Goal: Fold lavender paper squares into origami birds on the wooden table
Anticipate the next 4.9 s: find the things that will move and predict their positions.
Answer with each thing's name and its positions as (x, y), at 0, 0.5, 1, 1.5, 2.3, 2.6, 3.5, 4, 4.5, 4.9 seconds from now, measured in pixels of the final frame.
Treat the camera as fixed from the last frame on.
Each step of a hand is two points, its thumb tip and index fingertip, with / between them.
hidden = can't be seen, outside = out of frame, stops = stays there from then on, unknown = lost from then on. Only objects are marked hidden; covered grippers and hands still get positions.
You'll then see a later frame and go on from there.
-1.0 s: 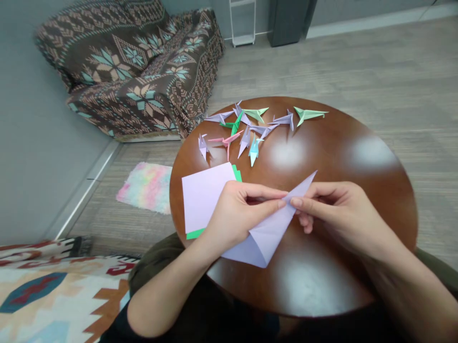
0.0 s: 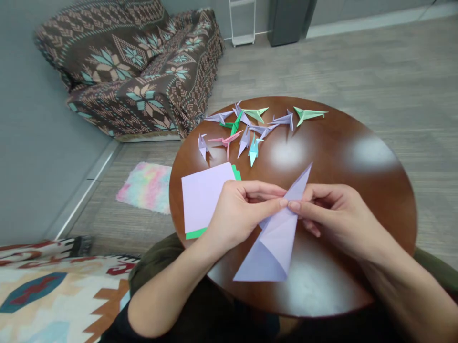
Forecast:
partly folded lavender paper: (276, 238) (276, 249) (279, 256) (283, 263) (284, 255) (285, 258) (302, 258) (308, 264) (305, 250) (299, 248)
left hand: (297, 205)/(289, 197) (313, 208)/(293, 215) (292, 192)/(279, 197) (281, 182)/(271, 189) (295, 199)/(278, 205) (282, 185)/(272, 195) (281, 218)/(279, 216) (273, 224)/(276, 226) (262, 187)/(259, 198) (295, 205)/(280, 212)
right hand: (286, 207)/(305, 222) (277, 223)/(289, 232) (273, 236)/(296, 241) (272, 229)/(292, 241) (275, 214)/(289, 233) (273, 218)/(292, 234) (281, 220)/(287, 233) (284, 228)/(295, 243) (286, 216)/(295, 231) (284, 210)/(289, 221)

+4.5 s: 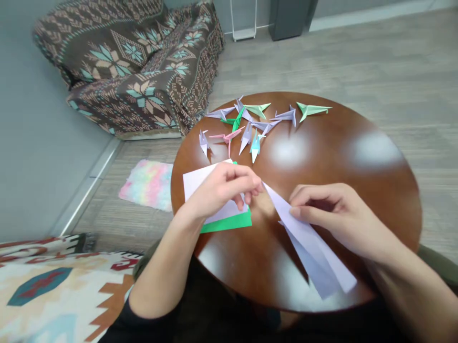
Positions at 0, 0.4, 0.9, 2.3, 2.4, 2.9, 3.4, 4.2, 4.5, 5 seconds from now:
partly folded lavender paper: (308, 246) (303, 244) (280, 241) (263, 229) (263, 240) (272, 231) (270, 232) (277, 241) (276, 243) (277, 238)
left hand: (264, 182)/(261, 193) (298, 201)/(282, 208) (288, 185)/(274, 195) (281, 205)/(258, 210) (281, 207)/(258, 212) (283, 202)/(276, 211) (277, 207)/(271, 213) (293, 202)/(277, 210) stops
right hand: (289, 212)/(297, 226) (287, 206)/(292, 217) (284, 215)/(288, 226) (288, 221)/(286, 225) (287, 212)/(287, 218) (285, 214)/(294, 224) (284, 214)/(296, 226) (276, 208)/(290, 228) (273, 214)/(292, 229) (275, 211)/(287, 226)

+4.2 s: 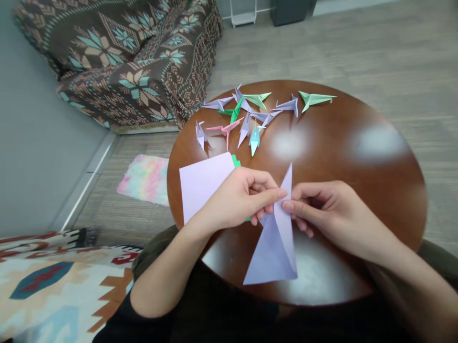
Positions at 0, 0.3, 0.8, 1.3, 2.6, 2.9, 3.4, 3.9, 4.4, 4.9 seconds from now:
partly folded lavender paper: (276, 238) (275, 240) (276, 236) (282, 244) (296, 247) (301, 246) (309, 247) (289, 239) (295, 255) (293, 244)
left hand: (294, 197)/(276, 206) (299, 202)/(277, 208) (296, 200)/(277, 207) (298, 201)/(274, 209) (301, 195)/(280, 202) (294, 196)/(286, 200) (300, 201)/(284, 201) (287, 197)/(276, 198) (276, 201)/(271, 202) (296, 209)/(280, 200)
right hand: (275, 204)/(290, 224) (272, 210)/(292, 226) (274, 207)/(287, 222) (277, 204)/(292, 221) (282, 210)/(297, 219) (279, 206)/(292, 215) (291, 204)/(298, 212) (286, 213)/(291, 219) (290, 229)/(300, 235) (289, 219)/(301, 227)

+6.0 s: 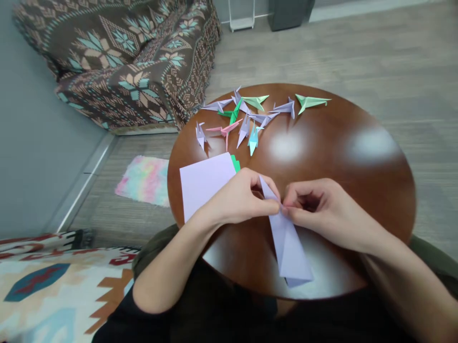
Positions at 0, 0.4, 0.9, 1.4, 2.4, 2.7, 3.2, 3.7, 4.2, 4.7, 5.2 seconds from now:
partly folded lavender paper: (286, 238) (284, 245) (300, 243) (290, 235) (297, 193) (313, 197) (316, 202) (312, 211) (314, 207) (303, 199) (303, 203)
left hand: (276, 210)/(280, 210) (266, 202)/(273, 204) (293, 201)/(279, 195) (289, 167)/(288, 188) (269, 166)/(278, 156) (313, 216)/(310, 177) (297, 196)/(305, 193) (297, 201)/(313, 201) (298, 199)/(314, 197) (300, 186)/(293, 184) (300, 190)/(295, 181)
right hand: (284, 217)/(296, 223) (284, 220)/(291, 227) (300, 212)/(301, 217) (297, 207)/(293, 212) (314, 201)/(298, 195) (324, 199)/(316, 190) (324, 203)/(327, 191) (329, 214)/(331, 201) (324, 209)/(330, 198) (320, 187)/(316, 195) (316, 163)/(307, 180)

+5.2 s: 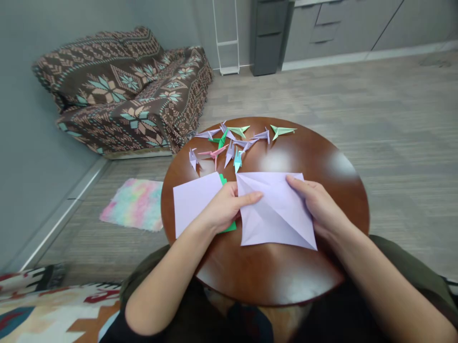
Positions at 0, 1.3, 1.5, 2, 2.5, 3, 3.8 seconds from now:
partly folded lavender paper: (276, 210) (263, 183) (261, 179) (270, 178) stops
left hand: (268, 197)/(268, 192) (249, 178)/(248, 170) (241, 169)/(241, 166) (250, 180)/(240, 162) (253, 182)/(237, 154) (252, 184)/(245, 166) (245, 176)/(236, 163)
right hand: (282, 177)/(279, 191) (288, 178)/(289, 169) (282, 189)/(286, 172) (288, 185)/(292, 171) (292, 182)/(297, 168) (299, 179)/(302, 177) (300, 180)/(304, 173)

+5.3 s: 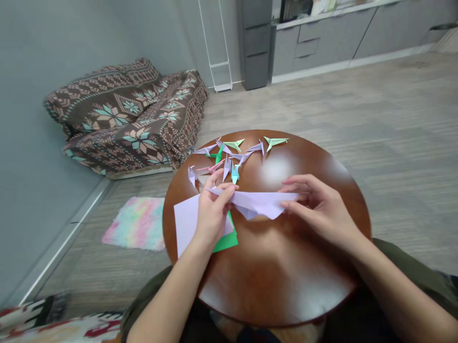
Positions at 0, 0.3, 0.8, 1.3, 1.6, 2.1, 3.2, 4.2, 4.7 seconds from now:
partly folded lavender paper: (258, 203) (254, 205) (263, 195) (259, 201) (259, 202) (261, 198) (258, 202) (262, 212) (265, 213)
left hand: (237, 187)/(223, 171) (235, 183)/(223, 174) (258, 209)/(234, 172) (268, 218)/(245, 198) (258, 204)/(240, 206) (257, 203)/(246, 191) (248, 197)/(236, 207) (264, 213)/(257, 215) (268, 212)/(263, 221)
right hand: (280, 203)/(284, 186) (276, 214)/(274, 191) (291, 195)/(283, 191) (286, 203)/(272, 202) (280, 207)/(275, 201) (283, 199)/(285, 197) (284, 199)/(290, 200) (286, 202)/(292, 203) (280, 205)/(287, 208)

